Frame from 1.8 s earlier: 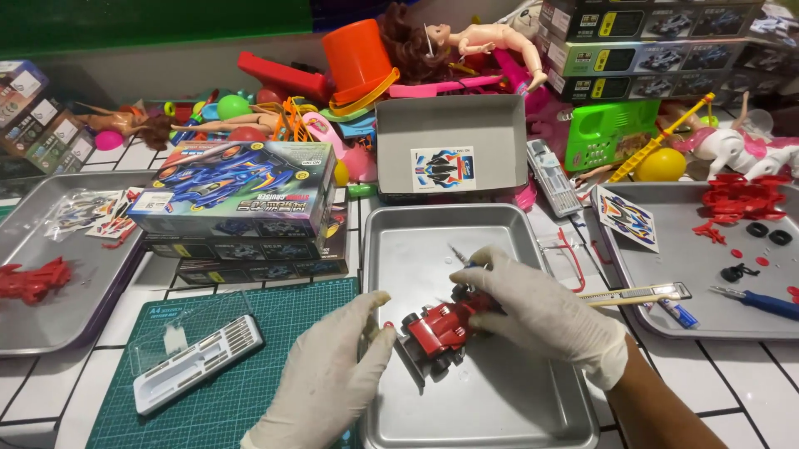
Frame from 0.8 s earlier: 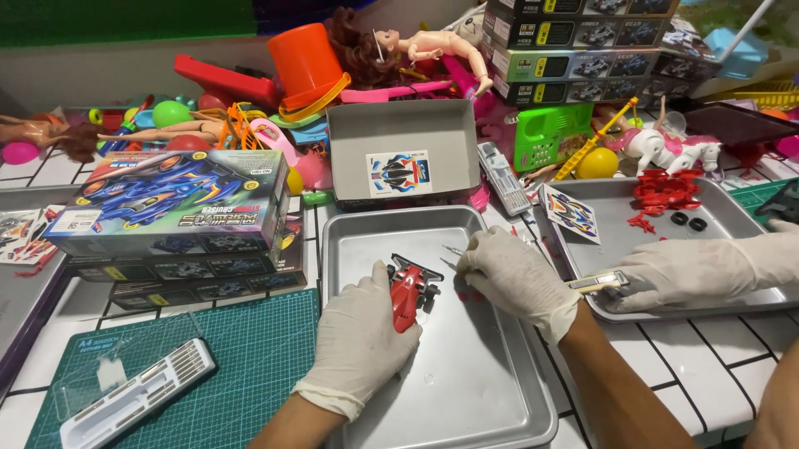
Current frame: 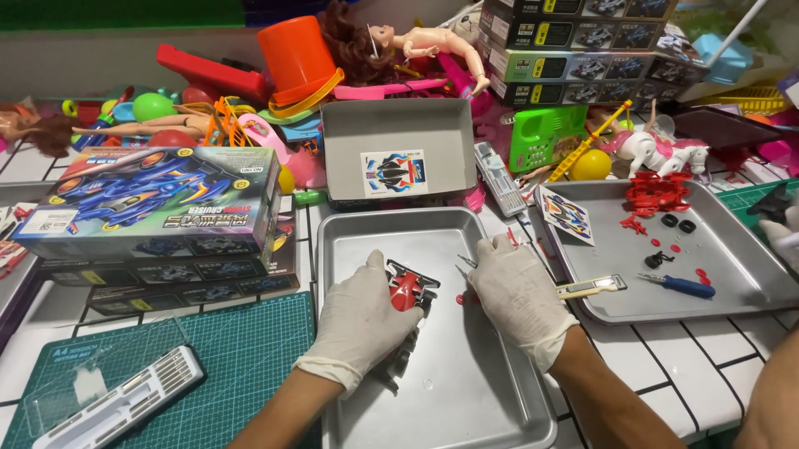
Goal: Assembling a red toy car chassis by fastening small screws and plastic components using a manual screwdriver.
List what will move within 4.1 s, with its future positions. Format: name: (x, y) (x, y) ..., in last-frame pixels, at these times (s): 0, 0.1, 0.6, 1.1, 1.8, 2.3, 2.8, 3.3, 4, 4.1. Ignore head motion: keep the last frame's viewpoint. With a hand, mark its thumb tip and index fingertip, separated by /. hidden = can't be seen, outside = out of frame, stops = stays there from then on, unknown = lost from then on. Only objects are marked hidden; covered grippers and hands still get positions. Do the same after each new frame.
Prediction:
red toy car chassis: (399, 312) (398, 312) (400, 327) (397, 320) (400, 319) (429, 362) (430, 364) stops
blue-handled screwdriver: (479, 269) (479, 269) (478, 246) (468, 259) (471, 259) (445, 267) (445, 270) (449, 268) (456, 255) (458, 252)
small red plastic roller: (461, 299) (461, 299) (461, 299) (461, 299) (444, 297) (429, 296) (425, 295) (424, 298) stops
left hand: (414, 312)/(375, 260) (419, 311)/(380, 264) (417, 299)/(407, 284) (394, 271)/(381, 293) (394, 274)/(393, 270) (435, 318)/(421, 323) (440, 319)/(426, 323) (429, 306)/(425, 326) (429, 322)/(427, 326) (428, 321)/(424, 326)
right hand: (487, 291)/(485, 288) (499, 281)/(489, 287) (463, 270)/(465, 265) (453, 279)/(451, 281) (467, 285)/(465, 273) (435, 296)/(439, 292) (431, 295)/(437, 293) (428, 296)/(443, 293) (441, 276)/(436, 267) (446, 268)/(438, 264)

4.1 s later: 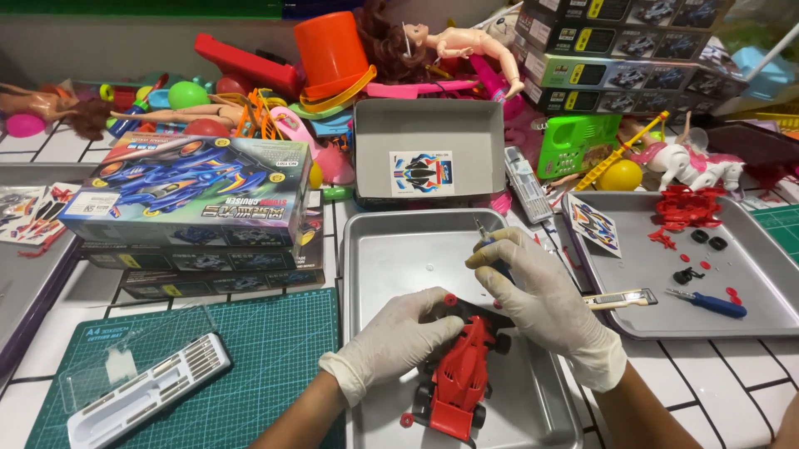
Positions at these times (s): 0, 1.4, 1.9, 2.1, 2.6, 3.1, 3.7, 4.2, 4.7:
red toy car chassis: (461, 373) (429, 314) (454, 331) (461, 331) (464, 331) (461, 333) (462, 338) stops
blue-handled screwdriver: (493, 256) (487, 263) (508, 258) (488, 264) (488, 272) (488, 274) (484, 279) (487, 278) (495, 273)
small red plastic roller: (449, 299) (404, 252) (443, 273) (438, 280) (457, 293) (457, 300) (460, 306) stops
left hand: (459, 324)/(455, 329) (408, 276)/(402, 240) (446, 297)/(451, 278) (446, 300)/(450, 282) (455, 305)/(462, 288) stops
right hand: (481, 271)/(471, 266) (479, 290)/(480, 280) (486, 282)/(490, 274) (473, 286)/(476, 280) (470, 300)/(475, 291) (471, 303)/(479, 293) (476, 306)/(479, 300) (479, 305)/(484, 302) (479, 307)/(488, 297)

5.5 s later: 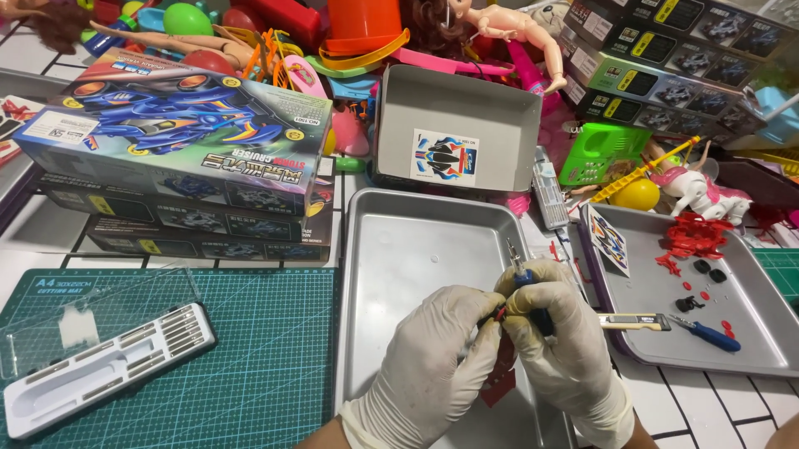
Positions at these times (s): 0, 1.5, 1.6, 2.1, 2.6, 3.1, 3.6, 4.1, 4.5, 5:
red toy car chassis: (499, 353) (498, 352) (497, 351) (502, 350) (494, 327) (451, 286) (457, 283) (469, 288) (471, 290) (475, 287)
blue-handled screwdriver: (529, 289) (531, 286) (531, 285) (539, 268) (565, 267) (526, 284) (493, 299) (499, 300) (499, 304) (502, 309)
small red plastic roller: (501, 313) (501, 311) (497, 309) (478, 310) (463, 287) (421, 251) (431, 255) hidden hidden hidden
left hand: (493, 320)/(500, 300) (501, 330)/(504, 296) (499, 328)/(501, 293) (495, 328)/(499, 299) (480, 311)/(474, 263) (438, 264)/(422, 230) (445, 272)/(434, 231) (444, 276)/(468, 248) (446, 278)/(472, 251) (450, 283)/(475, 252)
right hand: (513, 316)/(519, 307) (513, 314)/(520, 306) (514, 315)/(517, 303) (517, 290)/(514, 275) (537, 284)/(536, 285) (482, 309)/(480, 273) (477, 306)/(477, 277) stops

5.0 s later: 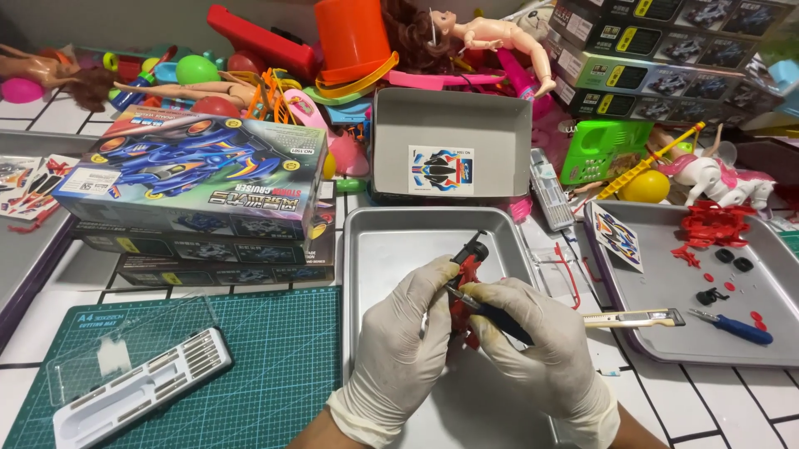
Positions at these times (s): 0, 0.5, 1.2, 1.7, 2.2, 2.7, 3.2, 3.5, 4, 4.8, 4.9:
blue-handled screwdriver: (494, 316) (502, 326) (510, 317) (515, 312) (527, 315) (538, 314) (540, 314) (546, 309) (541, 307) (539, 302) (538, 301)
left hand: (438, 294)/(459, 263) (448, 301)/(462, 266) (446, 297)/(450, 253) (450, 287)/(457, 272) (459, 296)/(472, 273) (467, 307)/(480, 294) stops
right hand: (476, 315)/(472, 288) (483, 323)/(480, 297) (492, 317)/(487, 289) (496, 315)/(484, 288) (504, 322)/(491, 295) (521, 318)/(499, 294) (524, 328)/(525, 291) (526, 318)/(531, 294) (517, 326)/(537, 283) (515, 321)/(520, 286) (516, 327)/(531, 281)

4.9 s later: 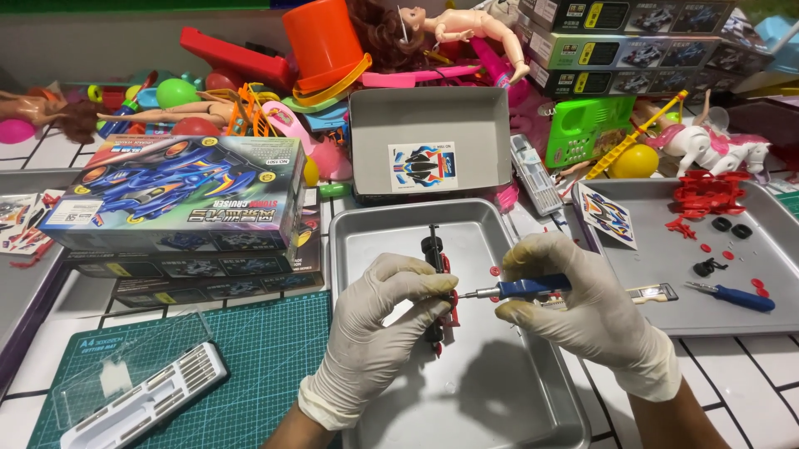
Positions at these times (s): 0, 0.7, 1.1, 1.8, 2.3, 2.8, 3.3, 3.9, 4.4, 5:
blue-handled screwdriver: (521, 288) (520, 287) (519, 289) (520, 291) (522, 295) (524, 296) (522, 297) (523, 300) (521, 300) (524, 308)
left hand: (443, 303)/(451, 289) (441, 303)/(451, 290) (442, 300)/(450, 288) (444, 303)/(451, 289) (450, 311)/(456, 296) (448, 311)/(454, 297) (451, 311)/(457, 298) (446, 306)/(454, 292) (450, 311)/(459, 295) (454, 315)/(464, 298)
right hand: (502, 315)/(512, 269) (499, 299)/(505, 279) (498, 306)/(510, 280) (500, 301)/(503, 284) (503, 307)/(496, 280) (503, 314)/(513, 290) (508, 309)/(509, 292) (501, 319)/(510, 294) (507, 314)/(507, 292) (510, 298)/(522, 318)

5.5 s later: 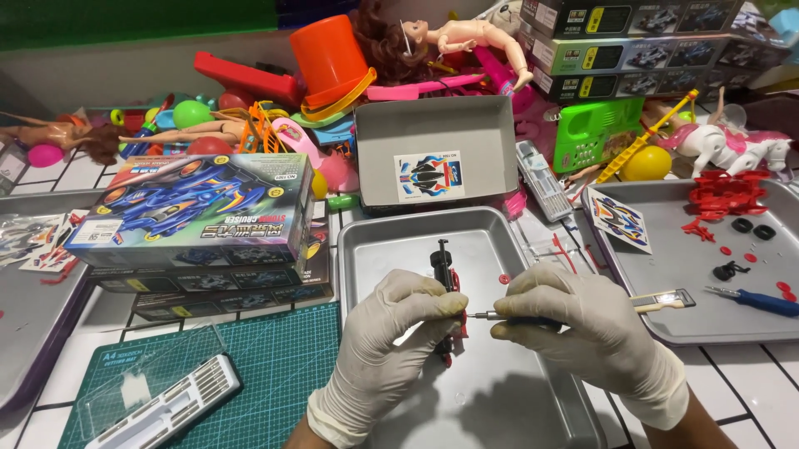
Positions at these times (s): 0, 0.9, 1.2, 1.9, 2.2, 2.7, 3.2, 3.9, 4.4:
red toy car chassis: (449, 306) (447, 306) (448, 307) (420, 288) (407, 296) (422, 326) (422, 325) (430, 326) (433, 331)
blue-handled screwdriver: (526, 319) (528, 320) (529, 322) (498, 310) (486, 339) stops
left hand: (456, 321)/(463, 306) (449, 324)/(465, 310) (457, 329)/(468, 312) (397, 271)/(401, 238) (370, 253)/(382, 231) (387, 271)/(397, 257) (383, 272)/(399, 265) (387, 269)/(408, 255) (385, 277)/(412, 258)
right hand: (495, 333)/(501, 307) (500, 334)/(501, 312) (503, 324)/(505, 328) (479, 319)/(486, 311) (479, 324)/(469, 294) (517, 326)/(518, 310) (521, 328)/(529, 310) (497, 317)/(514, 310) (495, 312)/(516, 309)

